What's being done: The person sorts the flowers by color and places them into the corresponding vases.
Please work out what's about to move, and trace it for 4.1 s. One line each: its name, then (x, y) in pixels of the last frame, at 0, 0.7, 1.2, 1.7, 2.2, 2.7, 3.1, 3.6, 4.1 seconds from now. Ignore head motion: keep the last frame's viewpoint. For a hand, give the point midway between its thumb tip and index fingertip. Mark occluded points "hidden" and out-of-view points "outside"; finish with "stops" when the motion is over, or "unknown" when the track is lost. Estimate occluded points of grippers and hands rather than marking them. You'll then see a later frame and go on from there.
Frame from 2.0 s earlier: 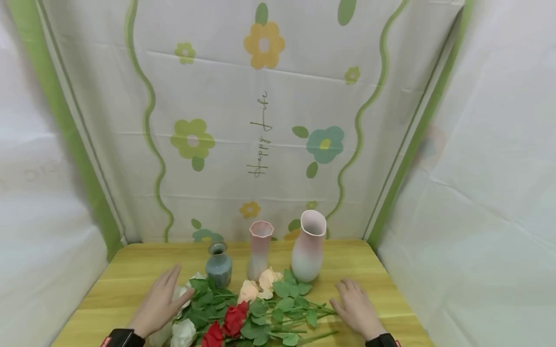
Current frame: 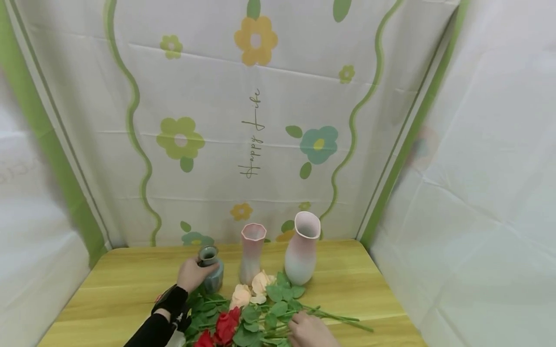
red rose: hidden hidden hidden hidden hidden hidden (233, 342) (231, 330) (232, 289)
right hand: (290, 342) outside outside outside (297, 344) (304, 343) (302, 333) (296, 322) (288, 308)

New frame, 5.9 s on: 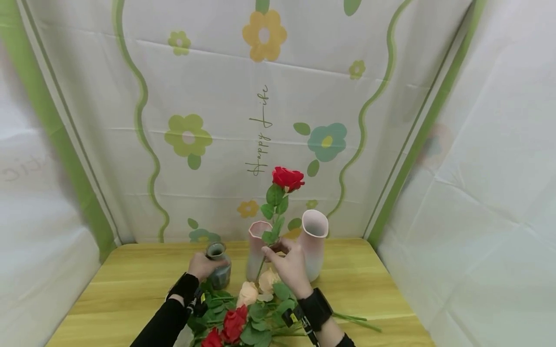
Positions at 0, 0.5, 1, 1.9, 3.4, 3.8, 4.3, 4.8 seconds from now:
red rose: hidden hidden (300, 185) (264, 196) (218, 205) stops

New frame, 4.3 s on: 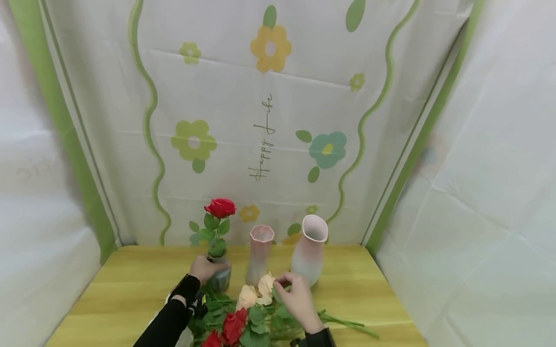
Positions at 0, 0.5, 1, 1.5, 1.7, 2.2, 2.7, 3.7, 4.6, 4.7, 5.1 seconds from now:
red rose: (213, 340) (213, 340) (213, 340) (213, 340) (210, 345) (207, 336) (217, 320) (227, 277) (278, 237) (291, 237) (322, 229)
right hand: (272, 286) (274, 325) (278, 342) (288, 344) (288, 346) (287, 343) (289, 329) (291, 309) (299, 293) (300, 291) (300, 287)

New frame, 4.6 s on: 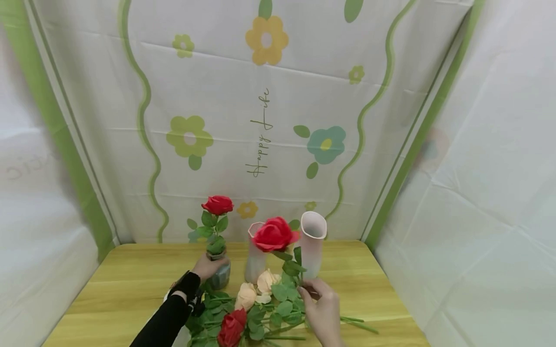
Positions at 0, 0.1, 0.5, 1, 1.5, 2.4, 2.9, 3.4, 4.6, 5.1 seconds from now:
red rose: (275, 235) (289, 236) (320, 227) (343, 221) (331, 205) (319, 169) (320, 174) (321, 178) (269, 209) (250, 208)
right hand: (298, 291) (298, 289) (299, 285) (295, 278) (288, 269) (276, 228) unknown

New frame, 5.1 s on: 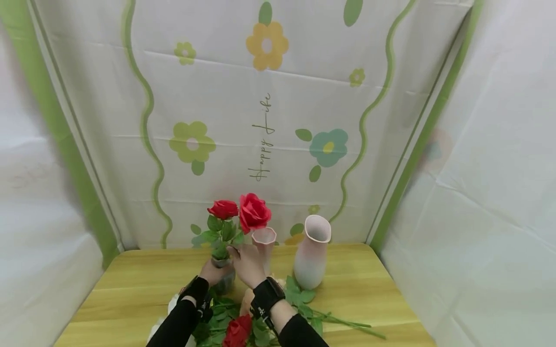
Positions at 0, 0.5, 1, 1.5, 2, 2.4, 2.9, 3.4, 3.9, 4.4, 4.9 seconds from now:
red rose: (254, 212) (225, 218) stops
red rose: (237, 332) (237, 332) (237, 332) (237, 332) (237, 332) (241, 332) (246, 336) (240, 331) outside (224, 341) (229, 295)
right hand: (229, 259) (223, 261) (256, 284) (289, 318) (283, 338) (286, 346) (291, 345) (288, 345) outside (279, 333) (281, 307)

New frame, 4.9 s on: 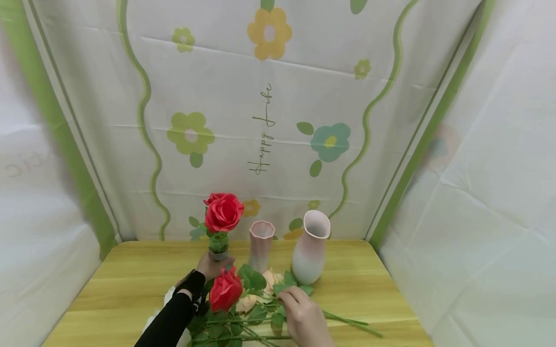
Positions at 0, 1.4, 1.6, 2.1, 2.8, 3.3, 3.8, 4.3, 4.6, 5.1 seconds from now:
red rose: (226, 290) (316, 226) (327, 229) (342, 229) (341, 231) (327, 208) (316, 200) (288, 199) (270, 196) (247, 195)
right hand: (278, 304) (289, 284) (288, 281) (290, 272) (291, 271) (275, 252) (258, 236) (240, 238) (235, 239) (230, 238)

